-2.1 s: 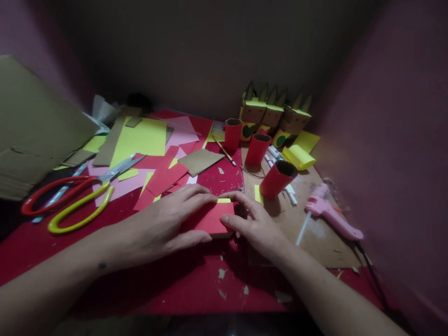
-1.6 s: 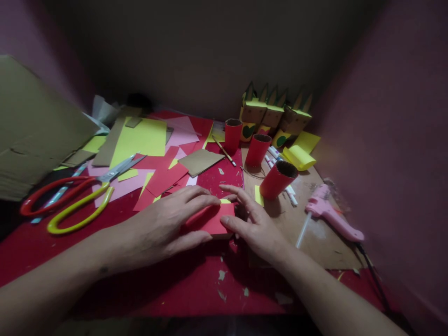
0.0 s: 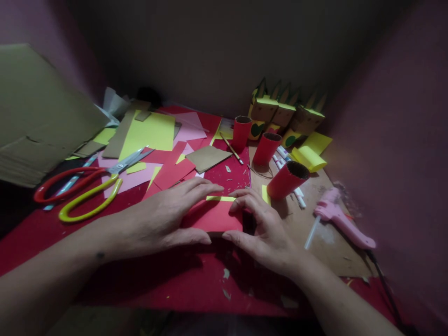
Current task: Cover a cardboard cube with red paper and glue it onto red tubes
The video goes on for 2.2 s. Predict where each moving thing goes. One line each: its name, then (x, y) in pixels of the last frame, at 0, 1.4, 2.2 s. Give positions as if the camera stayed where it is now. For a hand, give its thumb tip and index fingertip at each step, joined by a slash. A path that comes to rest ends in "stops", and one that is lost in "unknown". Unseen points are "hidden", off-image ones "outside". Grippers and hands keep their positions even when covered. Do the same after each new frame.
left hand: (213, 238)/(226, 194) (208, 239)/(221, 211) (208, 237)/(220, 208)
right hand: (222, 231)/(232, 219) (223, 231)/(224, 216) (223, 231)/(224, 216)

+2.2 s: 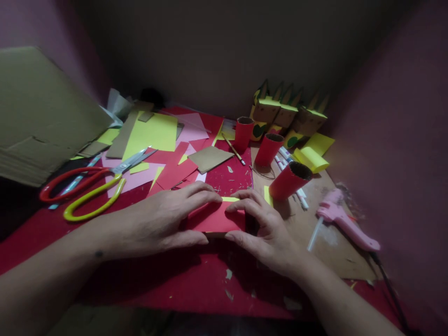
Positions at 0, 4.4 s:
red paper piece: (216, 218) (240, 201)
yellow-topped cardboard cube: (223, 226) (244, 209)
right hand: (225, 232)/(227, 217) (242, 214)/(248, 202)

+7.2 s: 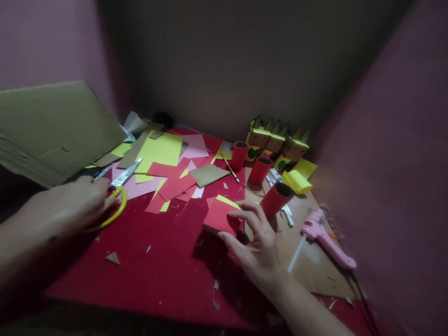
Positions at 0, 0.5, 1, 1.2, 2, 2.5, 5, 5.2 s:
red paper piece: (221, 217) (218, 223) (218, 223) (219, 224) (217, 225) (190, 186) (193, 190) (193, 190)
red and yellow scissors: (112, 194) (102, 199) stops
left hand: (135, 196)/(127, 197) (219, 214)/(204, 212) (217, 210)/(201, 214) (218, 211)/(202, 214) (216, 210)/(207, 205) (190, 180)/(187, 177) (218, 244)/(219, 215) (218, 243)/(219, 214)
right hand: (225, 228)/(229, 219) (218, 234)/(227, 211) (219, 233)/(224, 210) (219, 233)/(224, 213) (222, 234)/(224, 207) (271, 236)/(269, 210) unknown

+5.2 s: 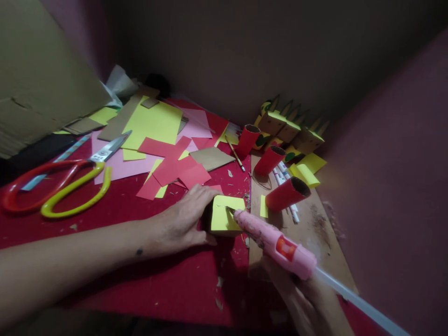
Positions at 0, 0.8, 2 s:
pink hot glue gun: hidden (297, 250) (312, 283)

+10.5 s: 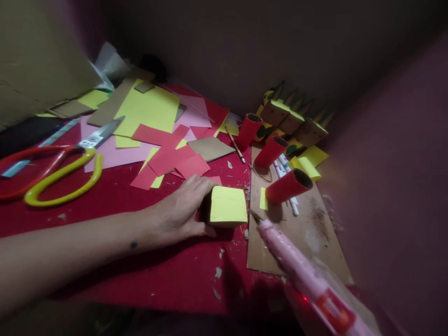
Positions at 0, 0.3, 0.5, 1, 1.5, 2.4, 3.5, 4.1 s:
red paper piece: (193, 166) (193, 166) (193, 166) (193, 166) (191, 162) (245, 206) (235, 210) (230, 209)
yellow-topped cardboard cube: (228, 207) (223, 204) (224, 204) (225, 205) (222, 205) (231, 221) stops
pink hot glue gun: hidden (346, 257) (327, 227) stops
left hand: (221, 228)/(220, 199) (220, 226)/(223, 194) (214, 224)/(220, 178) (170, 159)/(173, 148) (197, 174)/(190, 159) unknown

